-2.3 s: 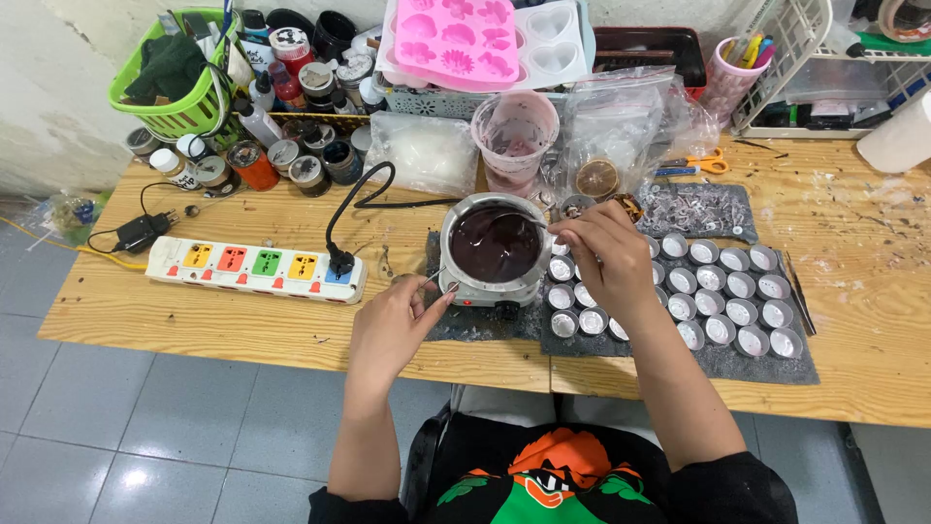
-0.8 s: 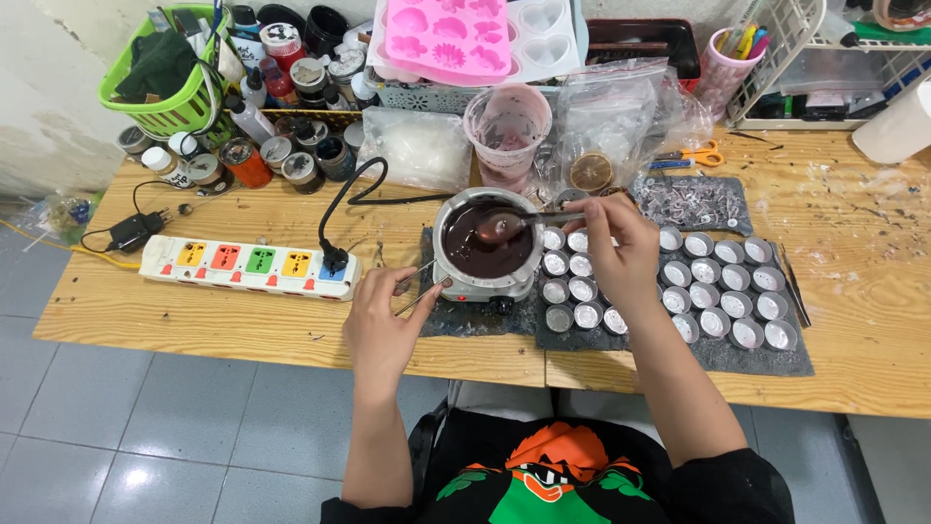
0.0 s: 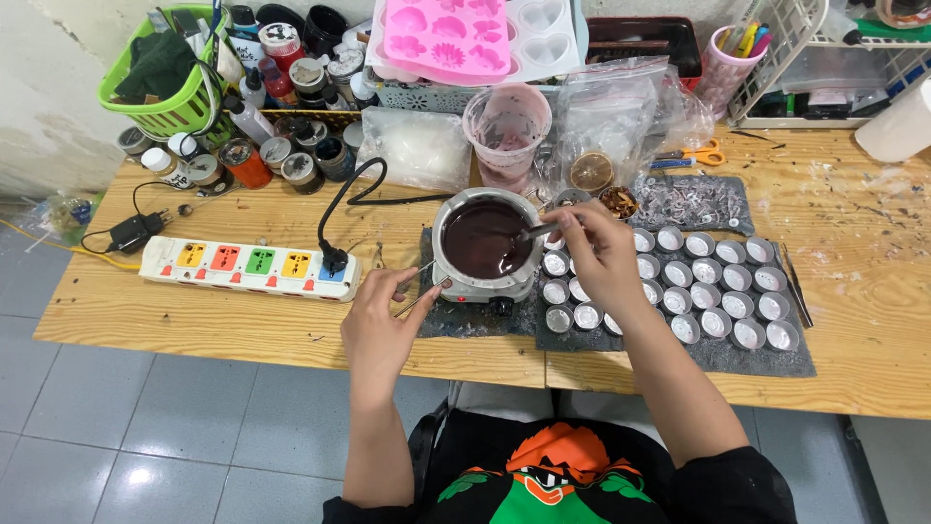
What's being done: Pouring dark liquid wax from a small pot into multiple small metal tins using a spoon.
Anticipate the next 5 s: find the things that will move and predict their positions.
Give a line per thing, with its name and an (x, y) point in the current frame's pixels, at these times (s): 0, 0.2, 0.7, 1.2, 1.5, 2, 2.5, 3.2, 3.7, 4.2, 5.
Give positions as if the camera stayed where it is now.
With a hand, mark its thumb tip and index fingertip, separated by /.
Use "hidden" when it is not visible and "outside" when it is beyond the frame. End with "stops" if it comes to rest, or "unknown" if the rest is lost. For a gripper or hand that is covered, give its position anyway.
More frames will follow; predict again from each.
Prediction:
metal spoon: (535, 233) (528, 214) (535, 237) (524, 224) (534, 239) (503, 232) (522, 238) (528, 238) (519, 246) (515, 237) (528, 226)
left hand: (437, 295)/(413, 274) (436, 296)/(413, 274) (437, 297)/(414, 274) (436, 296)/(410, 276) (436, 297)/(411, 276) (431, 298)/(411, 275) (430, 297)/(410, 274) (427, 294)/(410, 271) (426, 295)/(404, 270) (423, 297)/(406, 277) (493, 340)/(483, 335)
right hand: (562, 219)/(546, 217) (559, 225)/(550, 217) (567, 214)/(549, 219) (548, 231)/(542, 222) (565, 216)/(550, 222) (529, 254)/(516, 239) (544, 247)/(540, 236) (547, 246)/(543, 236) (541, 249)/(539, 243) (538, 243)/(529, 237) (549, 236)/(543, 227)

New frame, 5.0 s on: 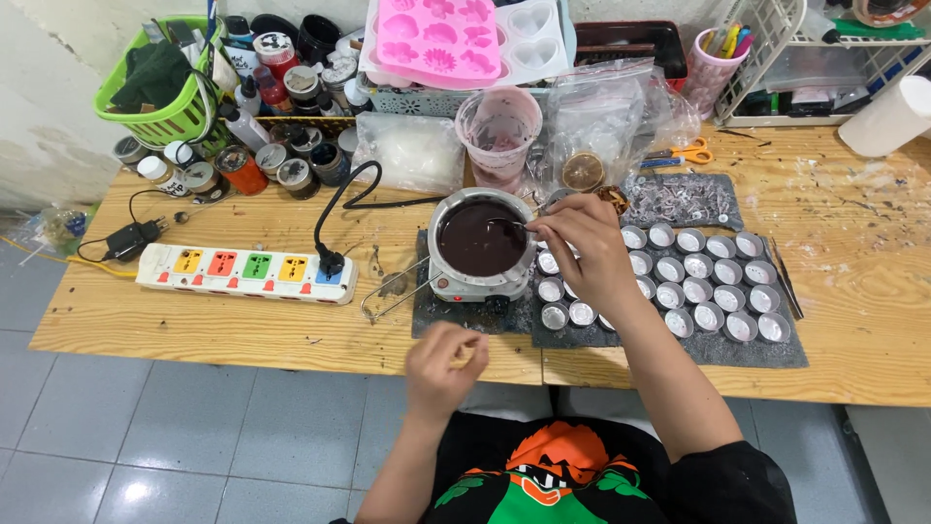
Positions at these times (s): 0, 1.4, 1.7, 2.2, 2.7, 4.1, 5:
metal spoon: (518, 224) (513, 229) (513, 223) (514, 222) (519, 217) (581, 214) (583, 210)
left hand: (487, 338)/(477, 334) (510, 308)/(487, 324) (508, 306)/(486, 324) (506, 306)/(493, 327) (506, 308)/(491, 331) (443, 296)/(423, 281) (446, 296)/(421, 280)
right hand: (539, 233)/(533, 225) (536, 236)/(528, 229) (539, 235)/(531, 225) (540, 230)/(532, 222) (548, 227)/(542, 220) (655, 171)/(636, 180) (616, 192)/(608, 195)

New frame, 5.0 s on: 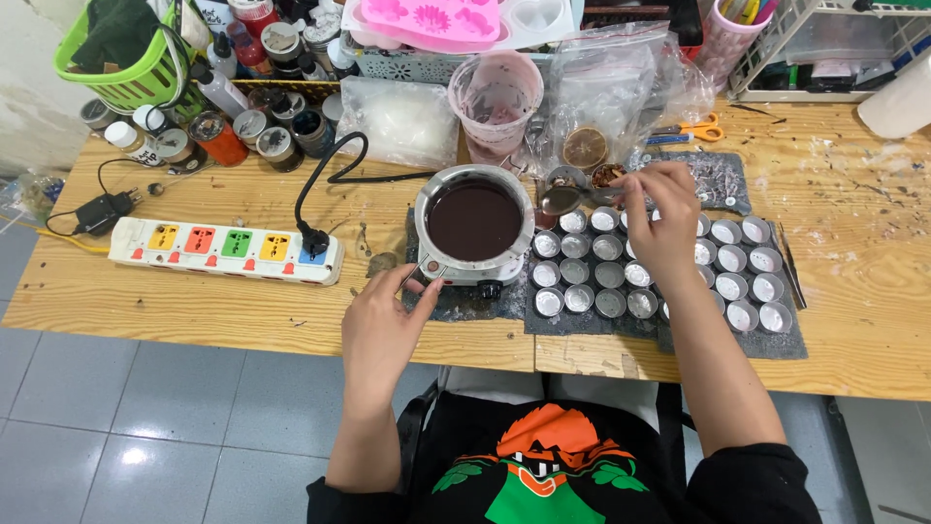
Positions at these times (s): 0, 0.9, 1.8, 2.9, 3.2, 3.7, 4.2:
metal spoon: (589, 195) (535, 197) (595, 186) (585, 188) (603, 167) (526, 201) (549, 196)
right hand: (627, 177)/(617, 180) (571, 183)/(564, 187) (680, 138)/(655, 151) (614, 179)/(606, 183) (684, 147)/(664, 156) (560, 177)/(551, 182) (626, 143)/(604, 157)

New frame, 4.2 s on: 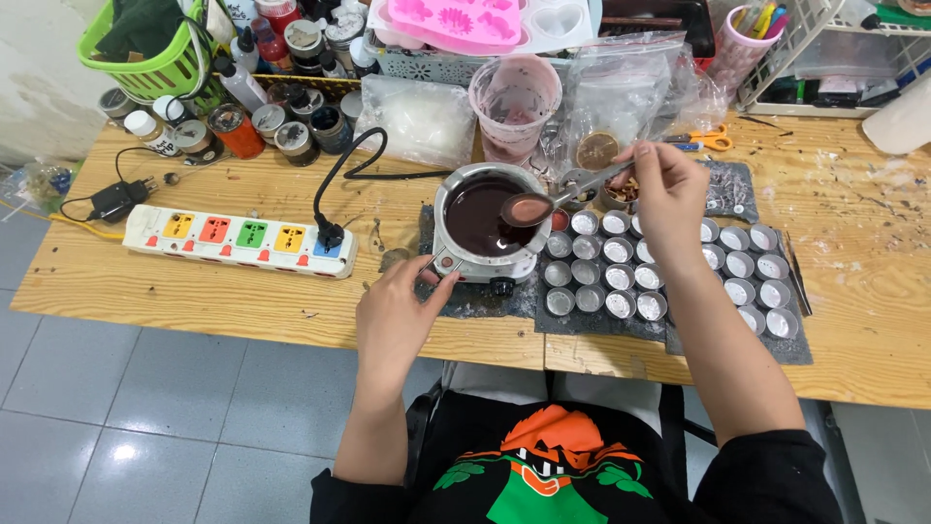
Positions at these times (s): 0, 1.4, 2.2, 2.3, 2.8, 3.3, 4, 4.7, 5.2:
metal spoon: (564, 195) (605, 216) (547, 208) (548, 210) (598, 201) (622, 214) (619, 212) (547, 194) (553, 201)
right hand: (643, 145)/(620, 159) (636, 209)/(628, 212) (580, 179)/(569, 184) (597, 168)/(583, 178) (680, 147)/(656, 164) (694, 174)/(672, 188) (664, 190)/(648, 199) (583, 175)/(576, 181) (621, 150)/(602, 166)

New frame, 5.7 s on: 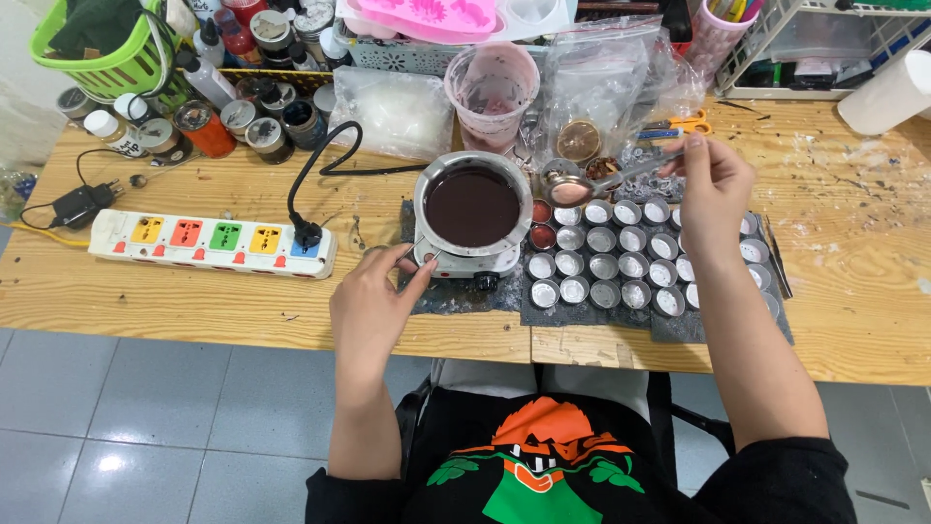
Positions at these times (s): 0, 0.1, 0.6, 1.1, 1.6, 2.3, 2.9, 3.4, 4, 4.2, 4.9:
metal spoon: (608, 179) (621, 181) (633, 181) (633, 160) (526, 190) (581, 173) (634, 179) (624, 182) (558, 168) (528, 187) (551, 186)
right hand: (694, 135)/(668, 150) (703, 142)/(677, 156) (677, 162)/(662, 172) (708, 142)/(685, 153) (563, 159)/(553, 164) (660, 119)/(638, 134) (690, 143)/(671, 159) (656, 172)/(646, 181) (641, 139)/(620, 147) (570, 162)/(562, 166) (625, 134)/(604, 149)

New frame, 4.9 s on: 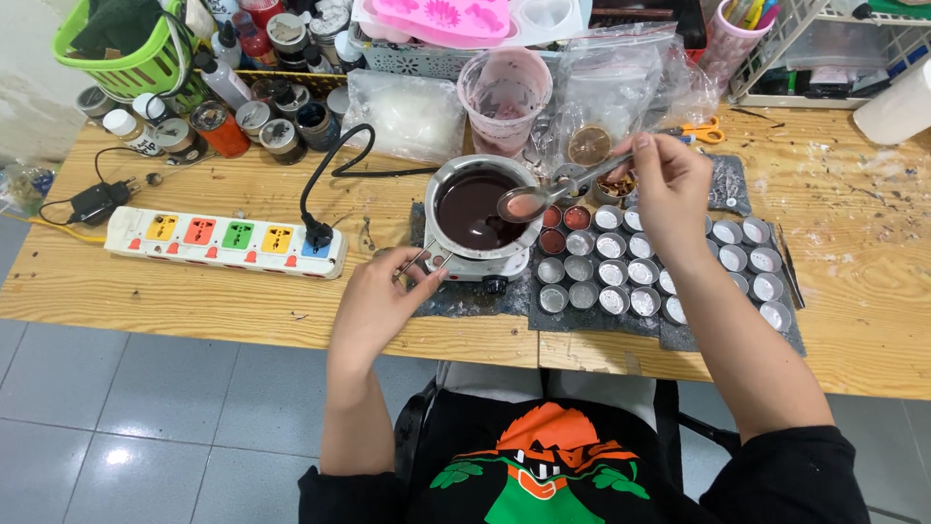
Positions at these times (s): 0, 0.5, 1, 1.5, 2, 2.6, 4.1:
metal spoon: (563, 189) (629, 196) (640, 217) (641, 214) (582, 173) (541, 195) (645, 215)
left hand: (442, 276)/(423, 255) (442, 273)/(460, 275) (467, 272)/(497, 291) (466, 271)/(504, 291) (448, 278)/(462, 262) (403, 268)/(418, 255) (459, 268)/(438, 267)
right hand: (639, 138)/(617, 153) (713, 156)/(690, 168) (699, 191)/(681, 199) (697, 199)/(680, 206) (669, 150)/(646, 156) (585, 162)/(573, 169) (699, 196)/(680, 205)

